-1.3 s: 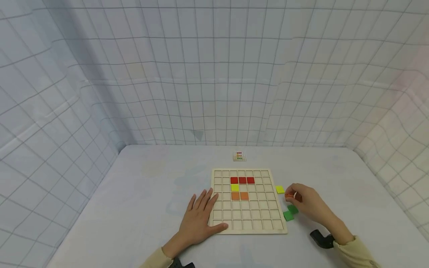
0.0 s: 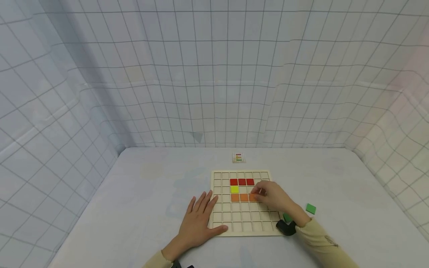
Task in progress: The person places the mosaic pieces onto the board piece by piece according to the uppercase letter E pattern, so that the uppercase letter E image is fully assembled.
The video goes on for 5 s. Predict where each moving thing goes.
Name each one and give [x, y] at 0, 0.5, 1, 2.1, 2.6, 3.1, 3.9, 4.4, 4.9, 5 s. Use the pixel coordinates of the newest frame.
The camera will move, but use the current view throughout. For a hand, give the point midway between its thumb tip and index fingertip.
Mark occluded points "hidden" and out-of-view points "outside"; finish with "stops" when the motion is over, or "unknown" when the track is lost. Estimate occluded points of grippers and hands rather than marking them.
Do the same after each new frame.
yellow square tile: [280, 191] [280, 191] [280, 191] [280, 192] [284, 197] [284, 196] [245, 205] [236, 207] stops
right hand: [246, 196] [246, 200] [251, 202] [273, 193] [277, 199] [276, 197] [239, 205] [232, 206] stops

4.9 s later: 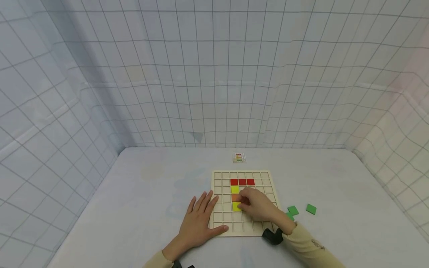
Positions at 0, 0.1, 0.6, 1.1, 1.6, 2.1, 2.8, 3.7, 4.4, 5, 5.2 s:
green square tile: [290, 216] [290, 216] [290, 216] [288, 216] [287, 217] [286, 210] [264, 205] [237, 216] stops
right hand: [231, 205] [231, 205] [233, 210] [252, 211] [276, 213] [278, 211] [255, 206] [231, 216] [245, 222] [286, 210] [288, 212]

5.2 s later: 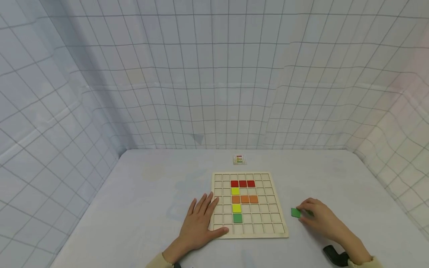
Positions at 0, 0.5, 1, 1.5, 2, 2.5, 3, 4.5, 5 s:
green square tile: [296, 213] [293, 213] [267, 214] [248, 220] stops
green square tile: [313, 211] [313, 211] [313, 211] [313, 211] [313, 211] [313, 211] [313, 211] [307, 213] [279, 214]
right hand: [289, 214] [287, 213] [260, 215] [242, 221] [242, 218] [240, 218] [245, 224] [296, 214] [269, 215]

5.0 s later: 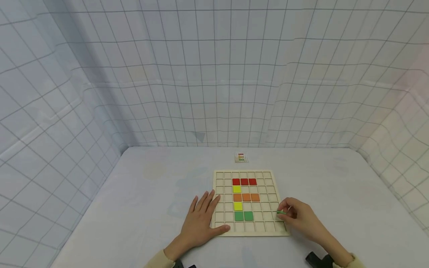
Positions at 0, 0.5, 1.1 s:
green square tile: [281, 213] [258, 217] hidden
right hand: [271, 214] [252, 216] unknown

